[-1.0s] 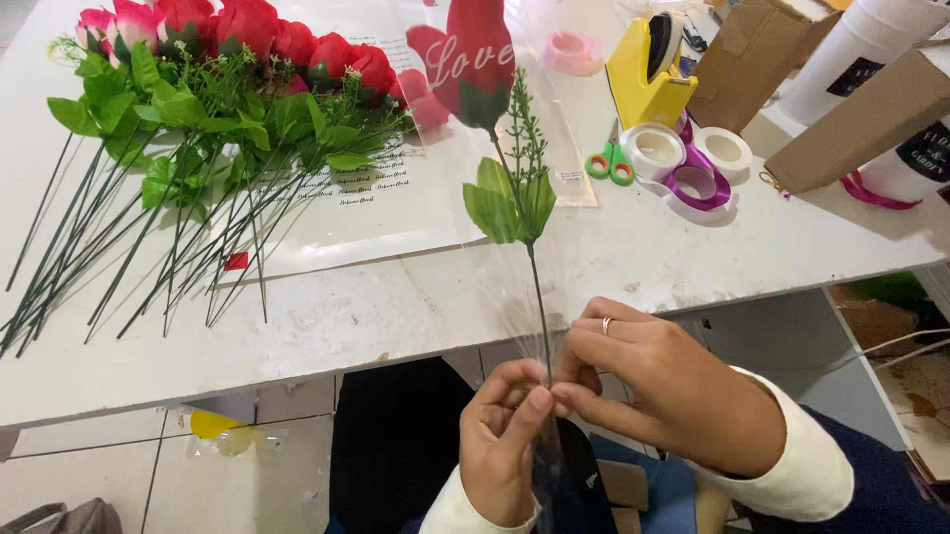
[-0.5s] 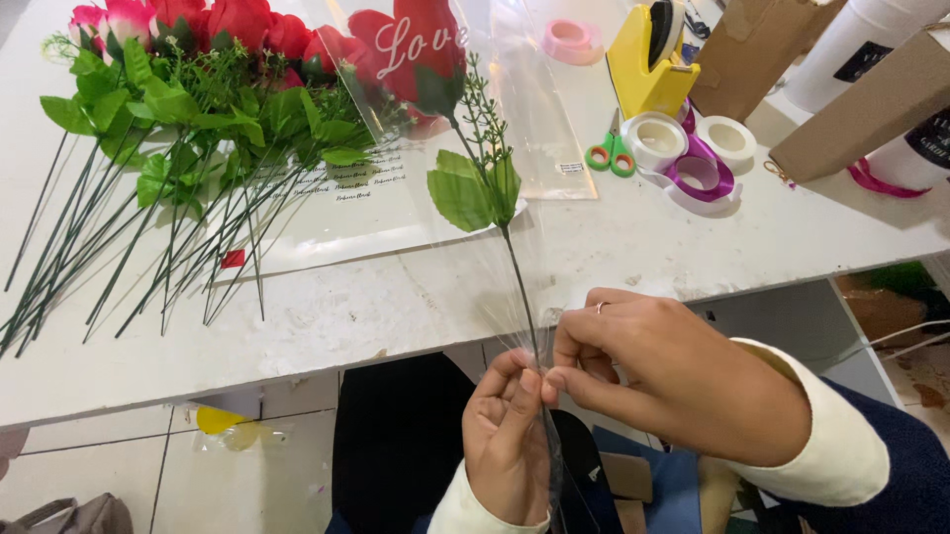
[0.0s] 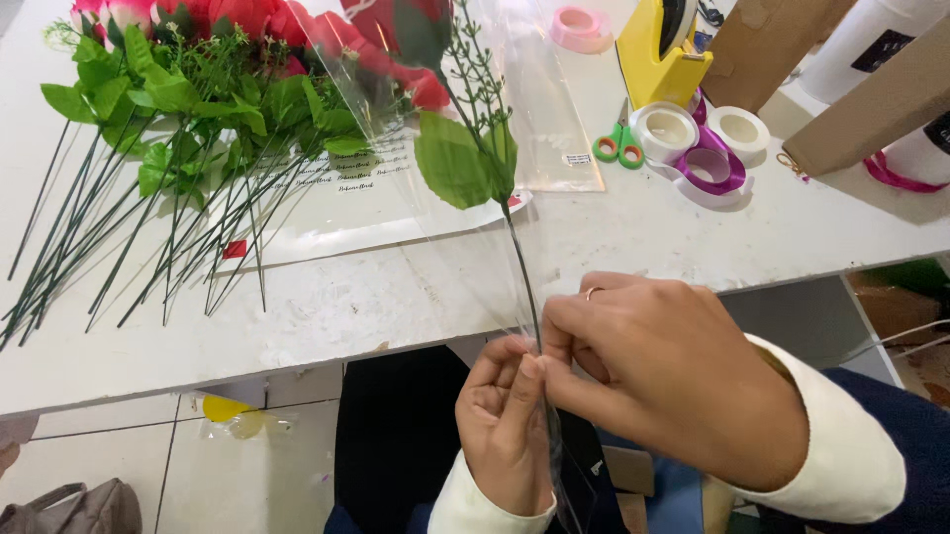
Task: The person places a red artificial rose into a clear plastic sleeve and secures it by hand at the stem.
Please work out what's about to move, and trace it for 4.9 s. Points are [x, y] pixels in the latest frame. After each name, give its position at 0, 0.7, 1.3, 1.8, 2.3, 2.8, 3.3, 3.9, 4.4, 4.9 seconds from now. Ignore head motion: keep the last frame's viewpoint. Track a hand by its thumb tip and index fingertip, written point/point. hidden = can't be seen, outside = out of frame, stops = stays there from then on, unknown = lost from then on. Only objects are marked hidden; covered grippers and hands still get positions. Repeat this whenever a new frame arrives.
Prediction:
red artificial rose in clear plastic sleeve: [505, 206] [529, 228] [582, 267] [585, 286] [604, 265] [554, 252] [481, 265] [506, 237] [467, 265] [467, 267]
left hand: [530, 361]/[527, 350] [532, 377]/[529, 382] [572, 422]/[583, 376] [581, 420]/[587, 408] [573, 405]/[563, 401] [554, 386]/[545, 392] [517, 388]/[520, 399] [536, 429]/[538, 375] [517, 397]/[541, 384] [519, 404]/[532, 391]
right hand: [541, 364]/[578, 367] [554, 377]/[559, 363] [555, 402]/[553, 327] [588, 406]/[604, 318] [586, 400]/[587, 341] [566, 409]/[556, 399] [535, 402]/[543, 407] [547, 378]/[556, 380] [538, 416]/[543, 420] [529, 420]/[539, 428]

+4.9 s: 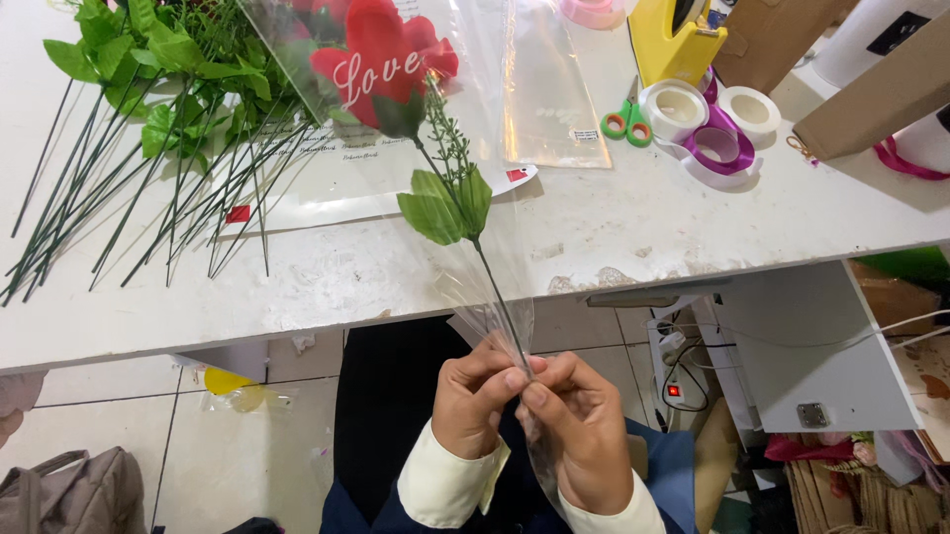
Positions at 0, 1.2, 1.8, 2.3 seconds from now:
left hand: [523, 376]/[535, 364] [517, 361]/[523, 368] [515, 359]/[527, 369] [500, 354]/[488, 380]
right hand: [532, 390]/[542, 399] [519, 383]/[527, 385] [520, 379]/[525, 383] [511, 395]/[505, 378]

